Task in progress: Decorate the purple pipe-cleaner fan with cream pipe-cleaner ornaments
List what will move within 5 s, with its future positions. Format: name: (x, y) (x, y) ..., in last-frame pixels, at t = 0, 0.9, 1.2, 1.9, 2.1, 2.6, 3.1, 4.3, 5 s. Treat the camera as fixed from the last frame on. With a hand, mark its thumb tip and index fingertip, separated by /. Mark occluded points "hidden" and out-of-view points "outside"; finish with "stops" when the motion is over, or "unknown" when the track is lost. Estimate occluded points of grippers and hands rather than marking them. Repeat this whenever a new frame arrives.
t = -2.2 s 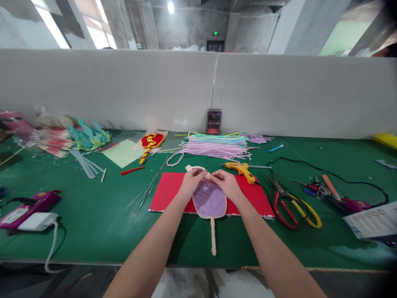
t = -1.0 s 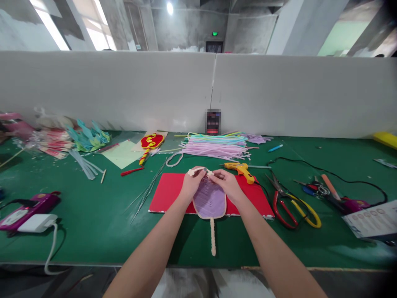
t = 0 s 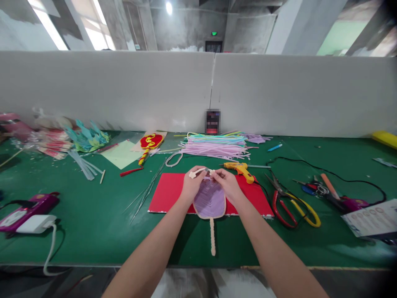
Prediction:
right hand: (212, 173)/(212, 175) (214, 172)/(214, 173) (214, 172)/(213, 173) (220, 167)/(213, 172) (211, 172)/(211, 173) stops

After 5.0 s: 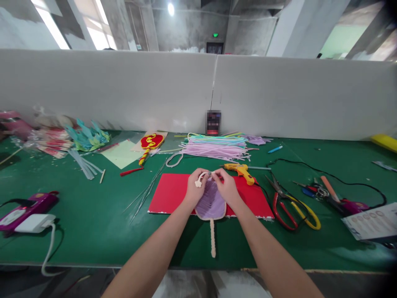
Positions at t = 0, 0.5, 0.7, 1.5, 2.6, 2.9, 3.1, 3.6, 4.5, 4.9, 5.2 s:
purple pipe-cleaner fan: (211, 204) (211, 204) (211, 204) (211, 204) (209, 202) (207, 192) (207, 189) (208, 189) (209, 193) stops
curved cream pipe-cleaner ornament: (204, 174) (205, 174) (206, 173) (204, 174) (212, 166) (207, 167) (208, 166) (208, 164) (210, 166) stops
left hand: (208, 173)/(210, 175) (210, 173)/(211, 175) (213, 176)/(214, 175) (210, 173)/(211, 178) (201, 188)/(195, 183) (199, 174)/(195, 171) (195, 167)/(197, 165) (200, 170)/(201, 164) (199, 170)/(203, 164) (202, 172)/(203, 172) (203, 172)/(204, 174)
right hand: (214, 174)/(212, 177) (213, 173)/(213, 178) (216, 172)/(215, 178) (214, 172)/(216, 179) (222, 169)/(220, 174) (219, 170)/(218, 172) (219, 170)/(217, 172) (219, 170)/(217, 170) (220, 170)/(221, 171) (219, 170)/(219, 171) (217, 171)/(216, 171)

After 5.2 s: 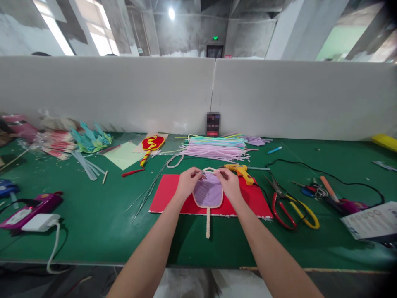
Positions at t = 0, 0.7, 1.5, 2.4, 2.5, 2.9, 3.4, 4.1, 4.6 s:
left hand: (203, 173)/(203, 175) (201, 171)/(203, 175) (204, 175)/(208, 181) (204, 180)/(204, 181) (203, 181)/(204, 182) (205, 180)/(208, 176) (204, 175)/(207, 169) (204, 177)/(200, 175) (206, 175)/(203, 167)
right hand: (216, 171)/(215, 172) (217, 172)/(216, 175) (215, 174)/(214, 175) (212, 177)/(211, 180) (212, 177)/(211, 180) (212, 177)/(211, 179) (215, 175)/(215, 176) (220, 171)/(220, 171) (221, 169)/(221, 171)

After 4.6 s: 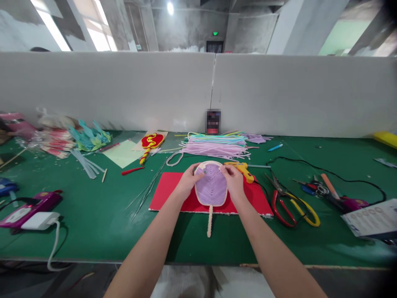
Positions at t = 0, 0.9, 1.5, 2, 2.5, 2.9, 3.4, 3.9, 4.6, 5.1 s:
left hand: (206, 173)/(203, 165) (203, 168)/(203, 167) (201, 166)/(202, 167) (201, 167)/(203, 168) (202, 167)/(203, 168) (199, 169)/(202, 170) (197, 171)/(199, 170) (197, 168)/(199, 168) (199, 167)/(199, 166) (195, 165)/(197, 162)
right hand: (221, 167)/(221, 169) (220, 167)/(219, 169) (220, 167)/(219, 168) (221, 166)/(224, 168) (222, 167)/(226, 164) (220, 168)/(222, 167) (219, 172)/(219, 172) (216, 174)/(218, 174) (218, 171)/(219, 172) (217, 170)/(219, 172)

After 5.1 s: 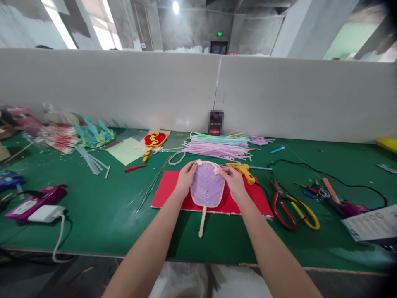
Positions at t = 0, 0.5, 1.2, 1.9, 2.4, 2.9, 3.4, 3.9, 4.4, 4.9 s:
purple pipe-cleaner fan: (207, 188) (205, 186) (204, 185) (205, 187) (205, 194) (206, 198) (206, 198) (205, 194) (202, 197) (202, 197)
curved cream pipe-cleaner ornament: (208, 162) (208, 162) (208, 162) (211, 159) (210, 165) (210, 170) (207, 167) (208, 166) (207, 169) (200, 168)
left hand: (197, 164)/(200, 162) (193, 164)/(196, 162) (197, 164)/(197, 163) (194, 164)/(198, 164) (197, 167)/(200, 169) (203, 173)/(202, 171) (198, 170)/(199, 168) (198, 171)/(201, 167) (194, 166)/(199, 165) (199, 172)/(200, 172)
right hand: (219, 170)/(221, 172) (219, 171)/(221, 172) (222, 168)/(219, 170) (221, 170)/(222, 169) (219, 173)/(221, 173) (218, 178)/(221, 180) (215, 177)/(215, 180) (215, 176)/(214, 178) (220, 174)/(217, 176) (213, 174)/(213, 171)

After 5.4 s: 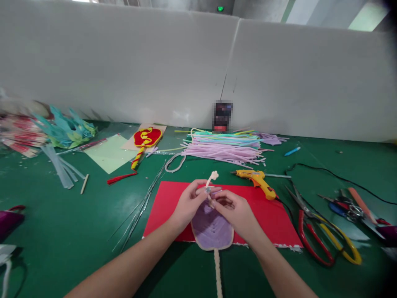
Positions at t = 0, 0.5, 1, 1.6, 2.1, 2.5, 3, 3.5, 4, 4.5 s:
curved cream pipe-cleaner ornament: (208, 183) (209, 195) (200, 199) (198, 201) (198, 202) (198, 201) (198, 200) (198, 198) (207, 193) (207, 194)
left hand: (212, 190)/(209, 185) (206, 186)/(205, 183) (200, 187)/(203, 187) (200, 188)/(206, 187) (201, 189)/(205, 187) (200, 186)/(206, 187) (201, 188)/(204, 186) (202, 189)/(208, 186) (207, 195)/(215, 187) (206, 193)/(210, 191)
right hand: (213, 202)/(212, 200) (223, 204)/(217, 199) (210, 209)/(208, 206) (206, 213)/(206, 210) (207, 214)/(206, 210) (208, 212)/(206, 208) (210, 210)/(211, 206) (209, 211)/(208, 210) (209, 210)/(210, 209) (227, 185)/(222, 181)

